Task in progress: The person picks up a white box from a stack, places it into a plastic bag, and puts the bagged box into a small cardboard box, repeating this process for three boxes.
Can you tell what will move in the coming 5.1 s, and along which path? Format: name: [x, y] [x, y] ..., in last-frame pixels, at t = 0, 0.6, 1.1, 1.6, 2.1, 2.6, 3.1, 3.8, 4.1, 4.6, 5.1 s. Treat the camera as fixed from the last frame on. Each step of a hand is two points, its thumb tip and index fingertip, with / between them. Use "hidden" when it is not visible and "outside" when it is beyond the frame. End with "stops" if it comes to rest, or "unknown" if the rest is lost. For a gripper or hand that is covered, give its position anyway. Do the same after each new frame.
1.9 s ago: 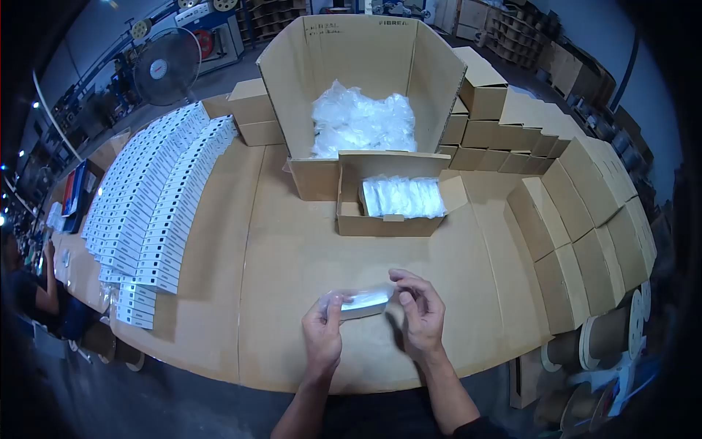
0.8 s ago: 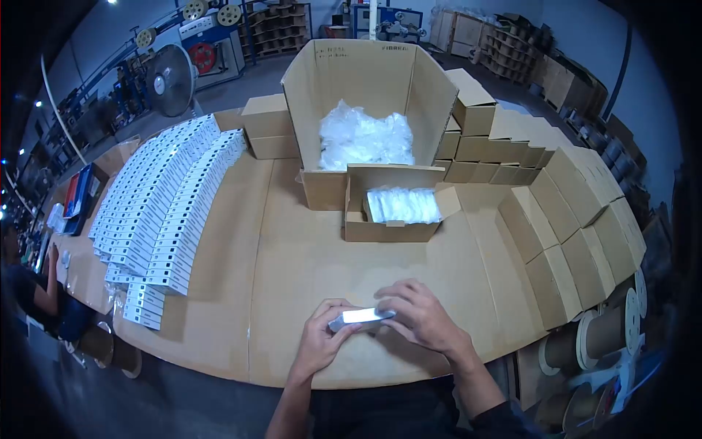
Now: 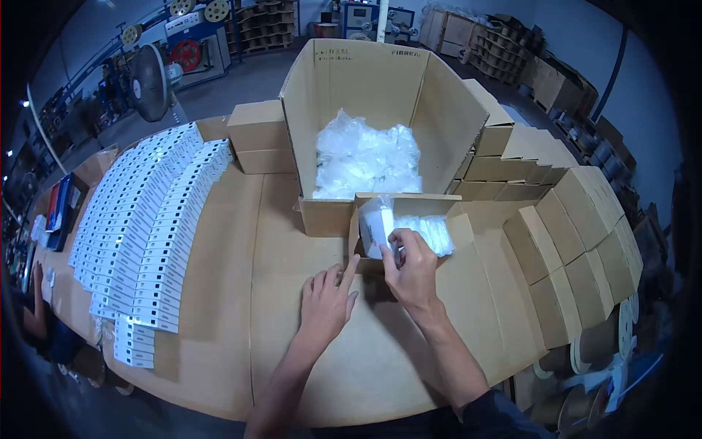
white box with logo: hidden hidden hidden [145, 332] [149, 335] [166, 339] [357, 248] [419, 120] [431, 127] [414, 266] [411, 330]
clear plastic bag: hidden hidden hidden hidden hidden hidden hidden [353, 130] [368, 131] [396, 295] [385, 367]
left hand: [354, 294]/[355, 258] [356, 295]/[352, 257] [286, 342]/[268, 313] [162, 347]/[141, 329] [159, 347]/[151, 334] [181, 362]/[171, 355] [339, 287]/[323, 273] [350, 125]/[337, 124] [346, 139]/[358, 142] [377, 306]/[362, 279] [342, 338]/[351, 343]
right hand: [385, 248]/[393, 241] [379, 251]/[380, 245] [333, 300]/[335, 258] [187, 333]/[160, 315] [173, 325]/[152, 314] [193, 332]/[170, 293] [364, 259]/[348, 254] [403, 130]/[401, 118] [405, 141]/[411, 123] [405, 300]/[405, 292] [407, 354]/[406, 350]

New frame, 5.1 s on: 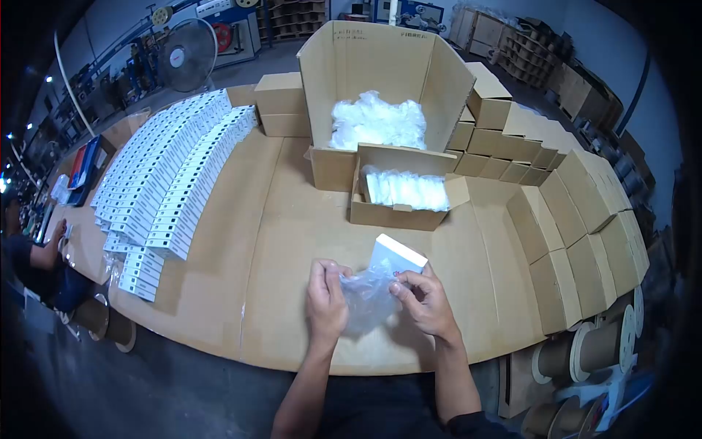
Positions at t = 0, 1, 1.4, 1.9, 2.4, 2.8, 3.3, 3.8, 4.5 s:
white box with logo: [396, 263] [417, 258] [415, 267] [416, 271] [413, 286] [413, 279] [409, 236] [398, 252] [391, 260]
clear plastic bag: [367, 301] [374, 283] [378, 292] [393, 296] [383, 297] [373, 286] [386, 301] [380, 302] [382, 307]
left hand: [330, 263]/[338, 272] [361, 279]/[353, 280] [341, 267]/[346, 275] [397, 282]/[398, 270] [367, 246]/[366, 253] [391, 304]/[372, 273] [392, 316]/[377, 288] [387, 311]/[372, 281] [387, 311]/[372, 289]
right hand: [391, 289]/[391, 288] [408, 282]/[401, 264] [408, 277]/[404, 287] [402, 287]/[404, 287] [404, 304]/[407, 300] [403, 299]/[405, 294] [423, 250]/[445, 232] [412, 261]/[431, 245] [407, 258]/[395, 254]

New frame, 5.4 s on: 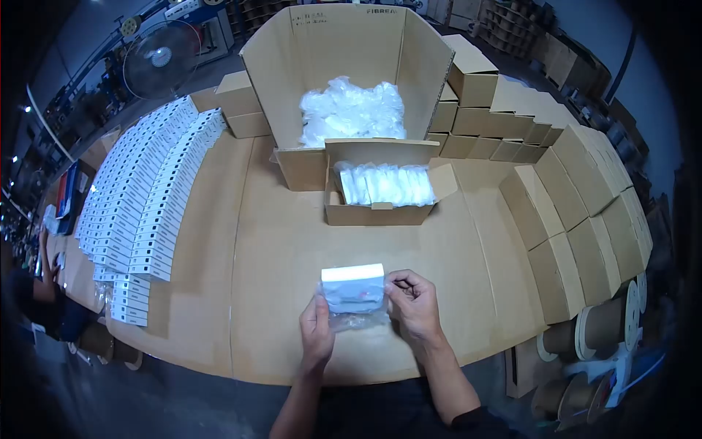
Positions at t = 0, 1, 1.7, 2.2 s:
white box with logo: [353, 289] [357, 300] [357, 303] [352, 299]
left hand: [319, 297]/[330, 279] [335, 293]/[349, 291] [331, 293]/[328, 270] [342, 301]/[344, 285]
right hand: [383, 287]/[382, 282] [377, 291]/[370, 280] [365, 310]/[363, 290] [373, 305]/[372, 294]

